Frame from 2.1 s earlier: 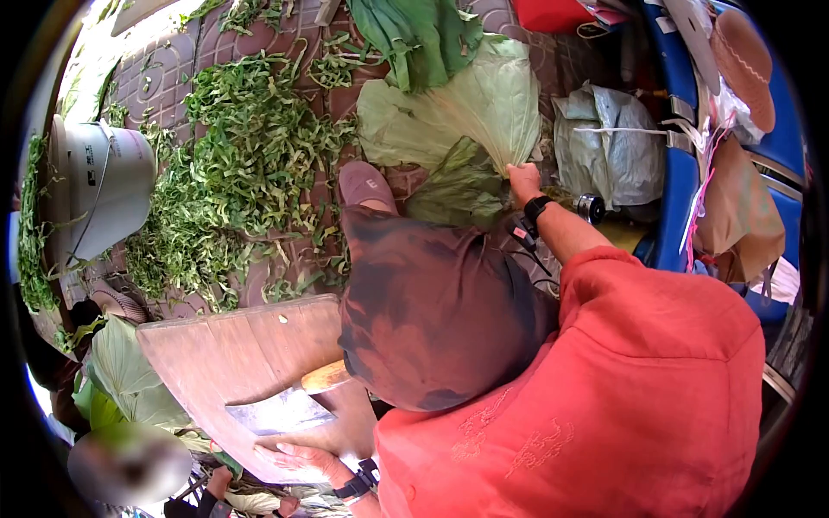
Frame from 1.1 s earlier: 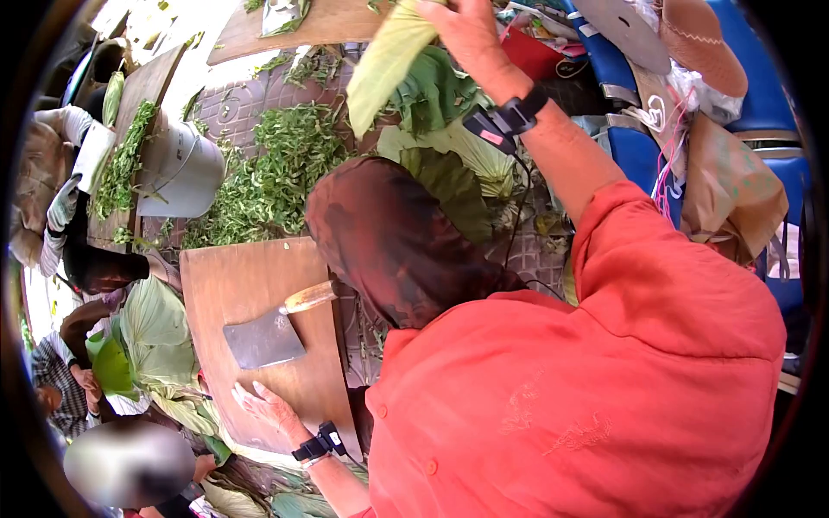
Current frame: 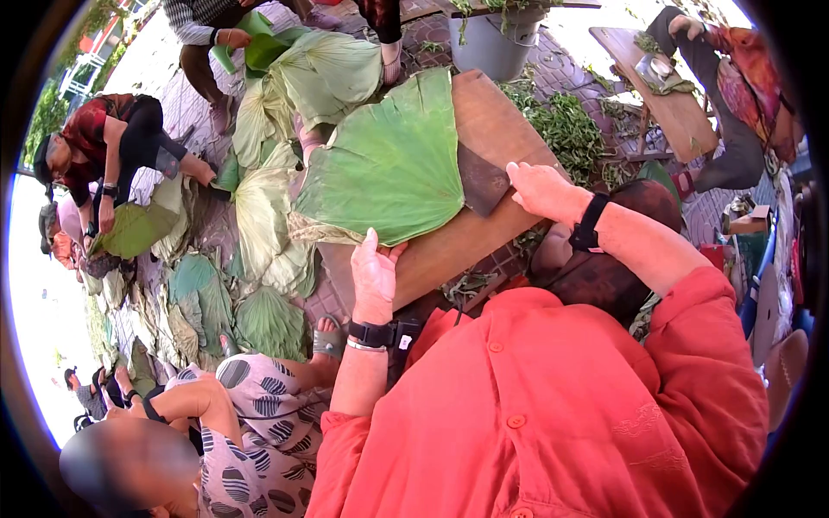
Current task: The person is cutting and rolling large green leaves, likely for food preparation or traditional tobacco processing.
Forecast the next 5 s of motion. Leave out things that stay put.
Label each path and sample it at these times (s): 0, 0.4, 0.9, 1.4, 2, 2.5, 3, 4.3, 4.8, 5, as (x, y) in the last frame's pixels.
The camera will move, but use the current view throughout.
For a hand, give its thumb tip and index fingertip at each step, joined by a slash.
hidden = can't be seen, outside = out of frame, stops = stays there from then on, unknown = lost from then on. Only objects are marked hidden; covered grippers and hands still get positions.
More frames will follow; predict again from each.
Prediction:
large green lotus leaf: (386, 166) (425, 181) (400, 190) (400, 176) (399, 194) (411, 172) (420, 171) (418, 172) (422, 181) (421, 185)
cleaver with wooden handle: (483, 180) (522, 142) (505, 135) stops
left hand: (371, 230)/(376, 223) (403, 239)/(413, 229) (334, 255)/(308, 249) (394, 213)/(359, 189) (323, 270)/(303, 267) (410, 181)/(393, 157) (413, 143)/(392, 118) (434, 190)/(408, 163) (437, 203)/(410, 170) (436, 203)/(410, 169)
right hand: (520, 194)/(521, 178) (537, 170)/(544, 154) (438, 177)/(426, 149) (410, 203)/(403, 169) (415, 202)/(410, 168) (414, 203)/(411, 169) (415, 201)/(413, 166) (424, 195)/(415, 167) (491, 155)/(501, 141) (499, 179)/(513, 181)

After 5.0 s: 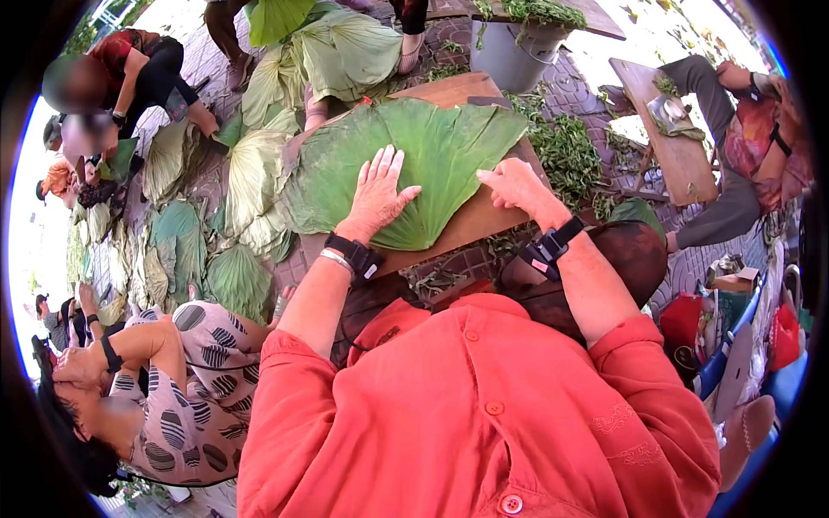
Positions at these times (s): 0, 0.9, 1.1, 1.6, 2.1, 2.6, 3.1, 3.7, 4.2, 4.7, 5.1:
large green lotus leaf: (404, 168) (328, 186) (328, 190) (324, 198) (342, 199) (332, 190) (336, 146) (275, 148) (391, 161) stops
left hand: (416, 189)/(397, 152) (428, 257)/(423, 224) (426, 260)/(424, 231) (387, 263)/(387, 249) (348, 248)/(344, 235) (353, 245)/(347, 231) (311, 213)/(328, 204) (282, 149)/(278, 138) (376, 209)/(389, 203) (387, 214)/(387, 202) (387, 202)/(383, 194)
right hand: (481, 177)/(495, 182) (367, 217)/(368, 210) (364, 224)/(364, 217) (364, 226)/(368, 221) (392, 187)/(397, 172) (378, 199)/(375, 186) (387, 161)/(386, 148) (396, 165)/(398, 163) (453, 110)/(459, 98) (422, 217)/(424, 197) (419, 187)/(423, 182)

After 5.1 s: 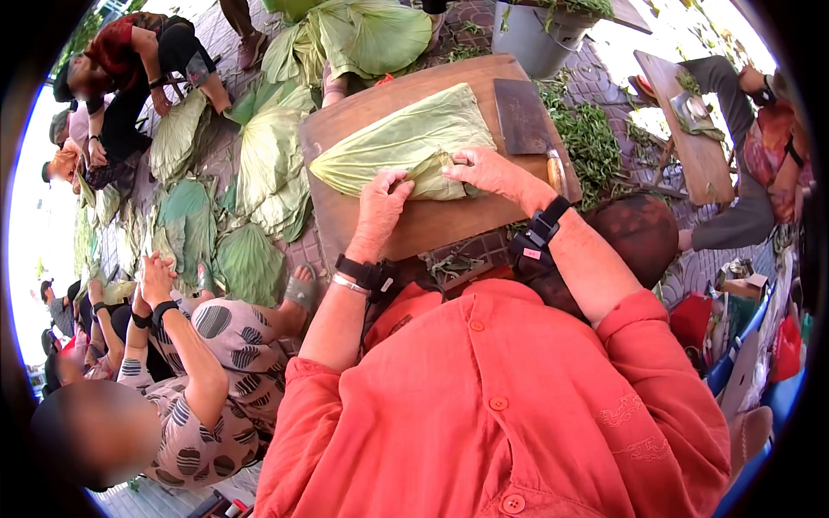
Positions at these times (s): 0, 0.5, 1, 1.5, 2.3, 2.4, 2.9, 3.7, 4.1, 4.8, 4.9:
left hand: (411, 185)/(406, 177) (430, 211)/(431, 192) (423, 201)/(427, 192) (419, 194)/(422, 187) (418, 189)/(418, 180) (425, 198)/(427, 185) (423, 193)/(423, 188) (460, 224)/(441, 177) (464, 195)/(442, 153) (429, 185)/(431, 178) (429, 181)/(430, 174)
right hand: (446, 171)/(448, 166) (453, 172)/(460, 171) (448, 201)/(448, 187) (448, 182)/(450, 181) (451, 186)/(453, 185) (450, 184)/(452, 182) (457, 173)/(456, 171) (448, 187)/(448, 185) (460, 164)/(464, 163) (455, 174)/(450, 163) (445, 181)/(439, 168)

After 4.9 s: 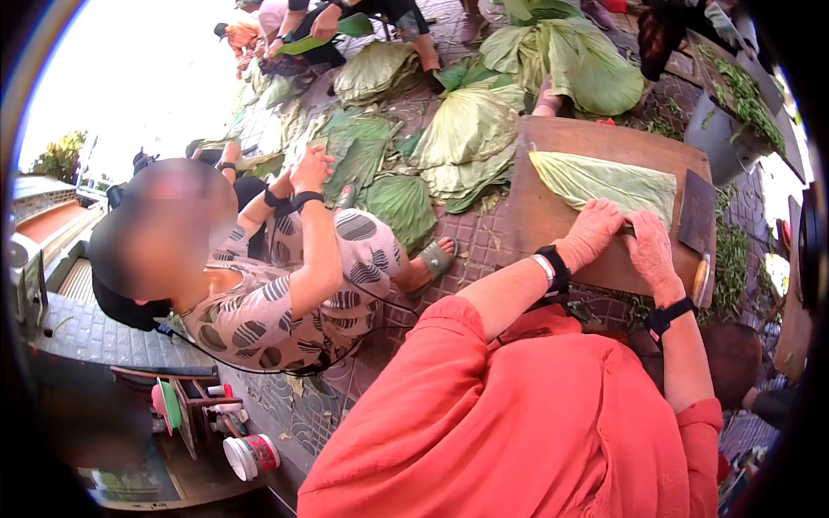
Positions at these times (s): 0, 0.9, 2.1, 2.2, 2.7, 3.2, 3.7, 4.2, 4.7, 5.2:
large green lotus leaf: (609, 185) (606, 197) (613, 185) (613, 187) (610, 203) (612, 194) (615, 206) (619, 200) (604, 208) (605, 198)
left hand: (613, 228)/(616, 223) (599, 224)/(600, 218) (617, 228)/(620, 197) (615, 231)/(620, 200) (621, 250)/(623, 211) (623, 241)/(624, 196) (620, 262)/(625, 216) (630, 243)/(630, 197) (606, 247)/(615, 224) (627, 236)/(626, 199)
right hand: (627, 235)/(629, 222) (630, 237)/(631, 231) (626, 230)/(629, 217) (626, 230)/(627, 219) (624, 233)/(627, 232) (627, 232)/(627, 223) (624, 238)/(627, 233) (634, 235)/(634, 222) (626, 244)/(626, 235) (632, 221)/(629, 203)

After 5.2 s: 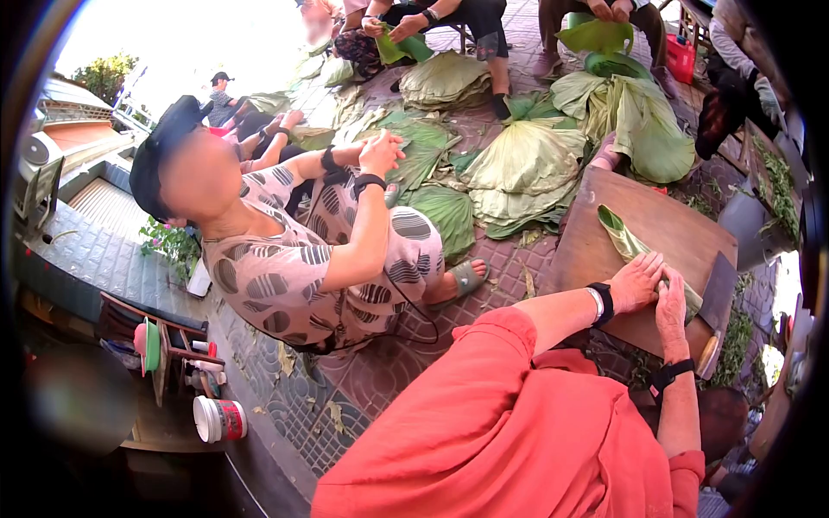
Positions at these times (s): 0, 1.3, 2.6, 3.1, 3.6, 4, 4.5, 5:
left hand: (655, 298)/(662, 264) (637, 284)/(642, 273) (632, 267)/(629, 259) (623, 269)/(632, 263) (623, 255)/(624, 250) (624, 251)/(625, 247) (614, 261)/(622, 255) (651, 282)/(657, 273)
right hand: (663, 285)/(665, 268) (660, 290)/(660, 285) (664, 294)/(668, 286) (661, 290)/(666, 287) (671, 281)/(671, 281) (672, 278)/(674, 277) (667, 282)/(668, 283) (694, 274)/(696, 271)

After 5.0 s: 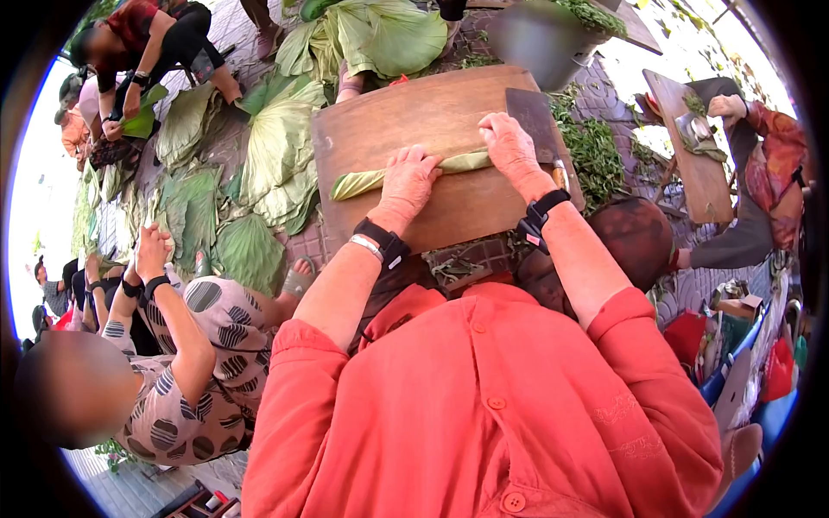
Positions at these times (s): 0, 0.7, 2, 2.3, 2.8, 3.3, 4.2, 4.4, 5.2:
cleaver with wooden handle: (534, 127) (534, 127) (534, 127) (534, 127) (533, 128) (531, 130) (539, 96) (525, 117) (511, 118)
left hand: (438, 172)/(439, 159) (429, 176)/(431, 164) (456, 161)/(461, 147) (461, 172)/(461, 155) (461, 171)/(462, 153) (464, 168)/(464, 152) (471, 162)/(467, 150) stops
right hand: (483, 130)/(485, 126) (478, 157)/(475, 155) (471, 158)/(472, 151) (501, 147)/(503, 137) (537, 160)/(548, 141) (555, 174)/(558, 146) (557, 138)/(552, 121) (544, 146)/(540, 132) (529, 140)/(529, 137)

